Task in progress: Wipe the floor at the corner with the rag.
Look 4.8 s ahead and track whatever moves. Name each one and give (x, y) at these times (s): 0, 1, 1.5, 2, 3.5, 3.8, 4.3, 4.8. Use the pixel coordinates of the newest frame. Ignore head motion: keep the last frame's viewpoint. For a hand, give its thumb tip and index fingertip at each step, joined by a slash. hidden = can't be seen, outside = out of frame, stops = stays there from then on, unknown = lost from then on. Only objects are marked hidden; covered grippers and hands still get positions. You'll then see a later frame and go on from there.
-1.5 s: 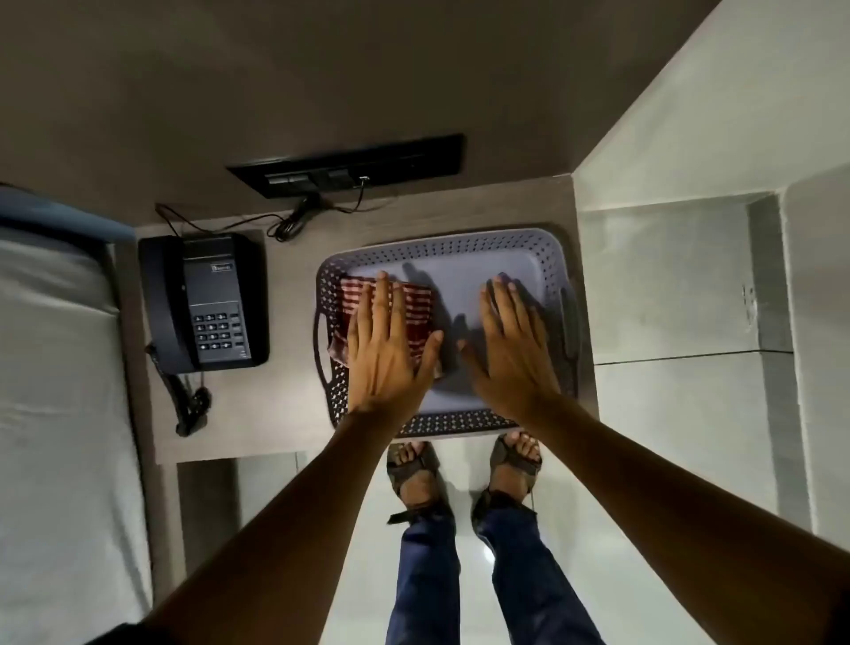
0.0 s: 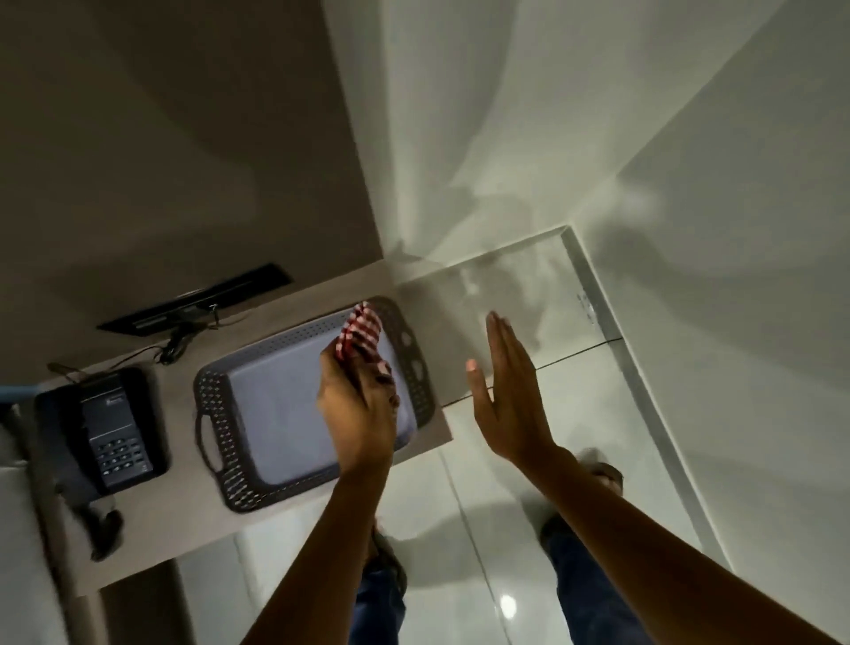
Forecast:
red and white checkered rag: (364, 343) (583, 301) (586, 319) (582, 311) (576, 303) (580, 311) (572, 298) (569, 294)
left hand: (360, 352)/(353, 341) (577, 303)/(574, 303) (597, 334)/(590, 318) (596, 323)/(587, 307) (591, 312)/(582, 299) (596, 324)/(589, 311) (589, 311)/(583, 293) (585, 303)/(579, 287)
right hand: (473, 358)/(492, 316) (604, 361)/(612, 338) (583, 381)/(594, 361) (580, 372)/(594, 351) stops

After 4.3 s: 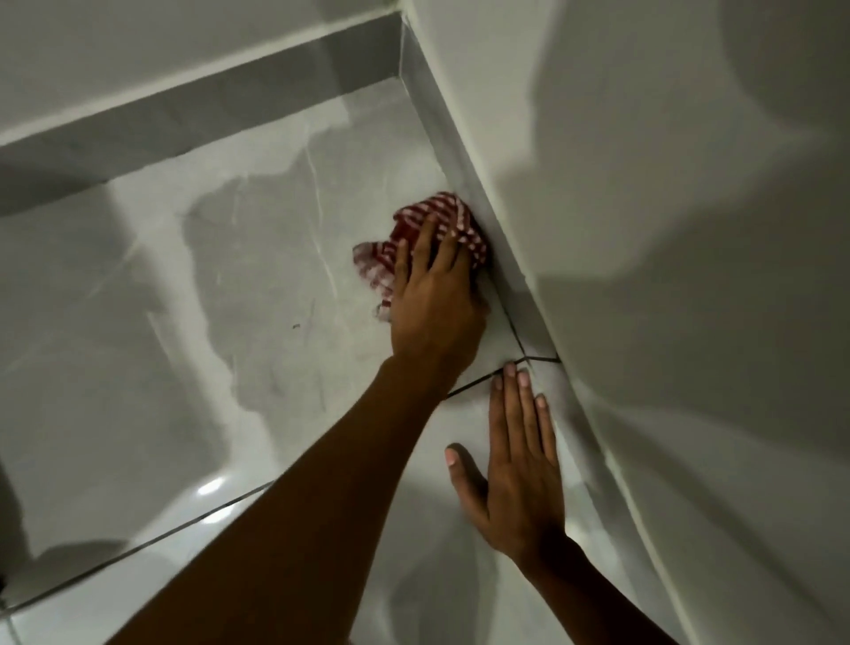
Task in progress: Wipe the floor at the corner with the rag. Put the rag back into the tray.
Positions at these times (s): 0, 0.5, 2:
left hand: (477, 282)/(464, 233) (468, 261)/(455, 217) unknown

